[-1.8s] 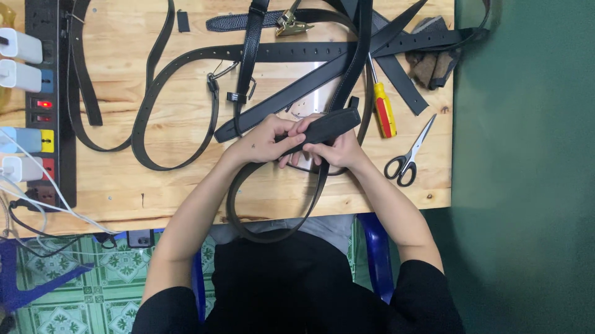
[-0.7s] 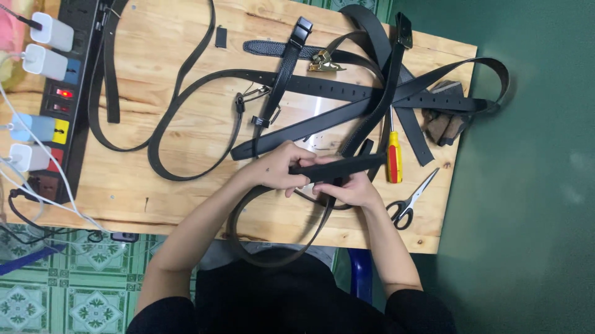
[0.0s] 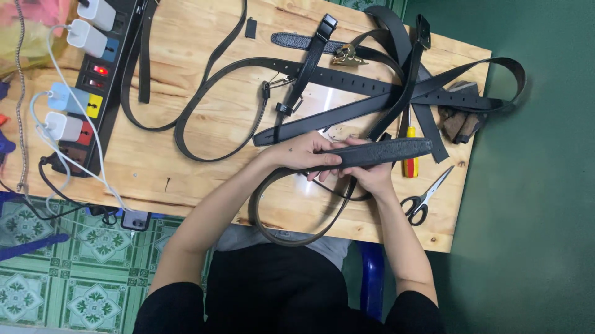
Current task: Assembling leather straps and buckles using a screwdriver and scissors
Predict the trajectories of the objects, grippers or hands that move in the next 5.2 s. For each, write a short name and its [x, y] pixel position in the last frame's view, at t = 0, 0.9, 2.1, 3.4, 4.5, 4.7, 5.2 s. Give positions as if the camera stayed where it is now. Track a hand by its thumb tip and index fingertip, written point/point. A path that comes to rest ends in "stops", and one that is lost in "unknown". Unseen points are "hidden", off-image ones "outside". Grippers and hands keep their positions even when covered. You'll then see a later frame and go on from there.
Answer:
textured black leather strap: [268, 180] [277, 184] [280, 192] [314, 179] stops
left hand: [342, 161]/[337, 173] [343, 167]/[341, 173] [351, 159]/[350, 141] [341, 131]/[335, 119] [269, 83]/[279, 73] [270, 82]/[274, 74] [307, 110]/[303, 88]
right hand: [344, 171]/[348, 139] [342, 169]/[344, 149] [359, 142]/[362, 126] [368, 139]/[362, 121] [351, 138]/[348, 144] [350, 138]/[348, 144] [356, 139]/[355, 141]

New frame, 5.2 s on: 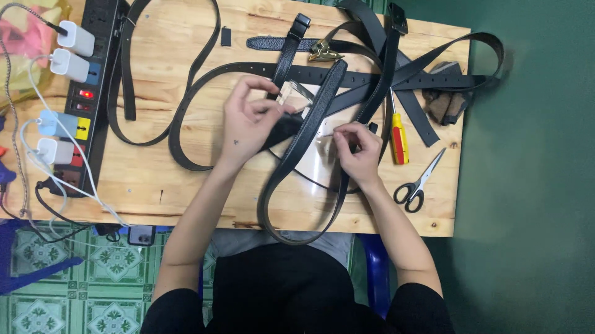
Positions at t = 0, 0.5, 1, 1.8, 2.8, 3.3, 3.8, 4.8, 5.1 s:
left hand: [281, 107]/[273, 85] [309, 139]/[306, 113] [321, 159]/[318, 129] [320, 142]/[315, 117] [315, 141]/[316, 122] [316, 141]/[315, 123] [316, 143]/[314, 123] [311, 145]/[309, 124] [313, 148]/[310, 126]
right hand: [336, 130]/[334, 131] [320, 149]/[324, 132] [348, 125]/[348, 123] [348, 123]/[343, 123] [345, 124]/[360, 109] [345, 126]/[357, 115] [343, 128]/[352, 125] [347, 123]/[354, 122] [347, 121]/[352, 118]

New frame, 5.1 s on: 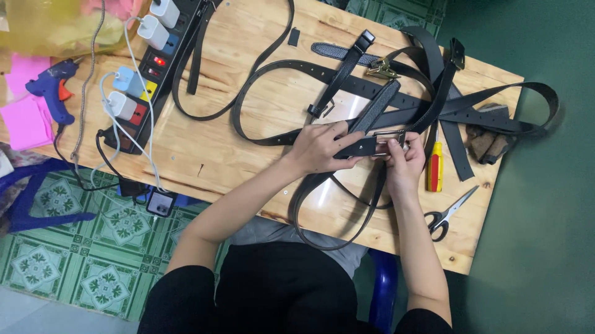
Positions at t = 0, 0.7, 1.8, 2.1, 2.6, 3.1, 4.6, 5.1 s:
black belt with silver pin buckle: [257, 73] [257, 76] [266, 71] [277, 71] [290, 72] [281, 73] [274, 77] [277, 77]
yellow and red screwdriver: [436, 154] [436, 154] [436, 154] [436, 154] [438, 151] [436, 156] [367, 135] [366, 133]
left hand: [361, 156]/[363, 135] [362, 155]/[362, 133] [357, 160]/[377, 141] [353, 146]/[369, 123] [340, 113]/[352, 89] [336, 109]/[344, 84] [321, 93]/[320, 76] [322, 94]/[323, 78]
right hand: [393, 139]/[398, 137] [394, 138]/[397, 136] [390, 140]/[396, 133] [391, 140]/[403, 123] [434, 157]/[452, 152] [428, 180]/[446, 161] [379, 149]/[381, 136] [380, 150]/[379, 136]

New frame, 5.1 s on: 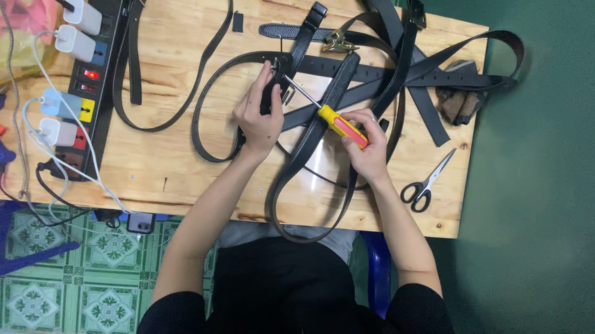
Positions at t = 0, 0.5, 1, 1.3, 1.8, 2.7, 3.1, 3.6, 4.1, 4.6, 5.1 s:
black belt with silver pin buckle: [218, 72] [218, 73] [216, 73] [215, 73] [218, 74] [213, 69] [216, 67] [216, 66] [216, 68] [204, 72] [196, 82]
yellow and red screwdriver: [331, 116] [330, 117] [330, 117] [329, 117] [327, 127] [330, 128] [327, 130] [331, 128] [344, 127] [344, 126] [336, 129]
left hand: [273, 83]/[269, 66] [272, 81]/[269, 67] [272, 81]/[271, 74] [270, 81]/[269, 74] [279, 87]/[281, 83] [285, 90]/[283, 104] [281, 91]/[280, 107] [291, 100]/[278, 94] [290, 104]/[293, 98] [295, 83]/[292, 73] [284, 77]/[284, 74]
right hand: [346, 133]/[342, 118] [342, 135]/[342, 115] [341, 136]/[342, 116] [340, 135]/[340, 115] [340, 132]/[327, 122] [322, 139]/[336, 114] [326, 141]/[331, 125] [331, 139]/[334, 124] [340, 134]/[346, 120] [341, 135]/[349, 119] [344, 132]/[336, 115]

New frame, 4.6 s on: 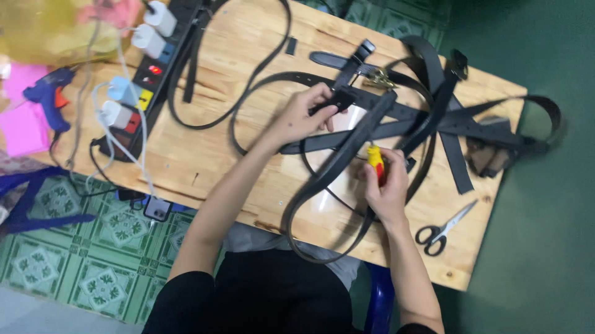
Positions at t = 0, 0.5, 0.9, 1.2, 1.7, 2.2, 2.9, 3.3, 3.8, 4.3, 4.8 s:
black belt with silver pin buckle: [256, 85] [247, 93] [252, 92] [253, 92] [253, 89] [250, 90] [251, 90] [261, 84] stops
yellow and red screwdriver: [375, 156] [366, 157] [369, 161] [367, 167] [366, 172] [363, 170] [363, 172] stops
left hand: [335, 109]/[335, 100] [327, 102]/[328, 100] [328, 104]/[329, 98] [329, 105]/[332, 101] [331, 110]/[335, 104] [326, 102]/[336, 101] [333, 105]/[335, 100] [332, 103]/[337, 103] [340, 113]/[343, 113] stops
right hand: [370, 164]/[380, 150] [374, 162]/[368, 145] [365, 167]/[371, 144] [362, 174]/[367, 142] [368, 165]/[356, 147] [366, 164]/[355, 147] [364, 168]/[354, 150] [366, 167]/[354, 148] [361, 170]/[359, 141] stops

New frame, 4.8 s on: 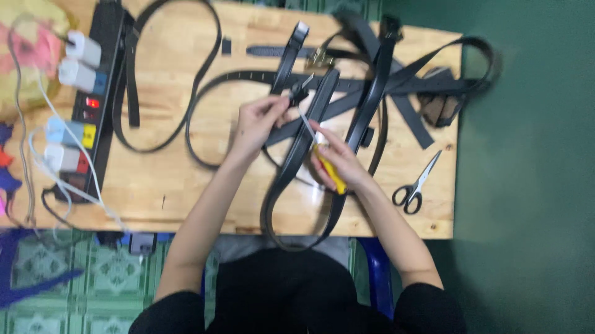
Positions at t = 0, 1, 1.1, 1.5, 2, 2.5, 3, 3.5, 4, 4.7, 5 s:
yellow and red screwdriver: [321, 154] [321, 150] [321, 150] [322, 150] [325, 152] [320, 156] [323, 149] [326, 139] [341, 141] stops
left hand: [284, 102]/[290, 100] [289, 101]/[291, 98] [289, 102]/[291, 98] [290, 102]/[292, 99] [289, 104]/[292, 101] [287, 103]/[292, 106] [291, 102]/[293, 105] [298, 110]/[296, 112] [307, 122]/[303, 119] [309, 119]/[310, 109] [308, 119]/[308, 112]
right hand: [321, 149]/[310, 123] [320, 148]/[309, 123] [320, 148]/[309, 123] [321, 148]/[309, 123] [326, 144]/[309, 125] [321, 150]/[308, 126] [315, 156]/[310, 128] [324, 140]/[322, 138] [335, 133]/[338, 134] [329, 132]/[326, 129] [331, 132]/[330, 132]

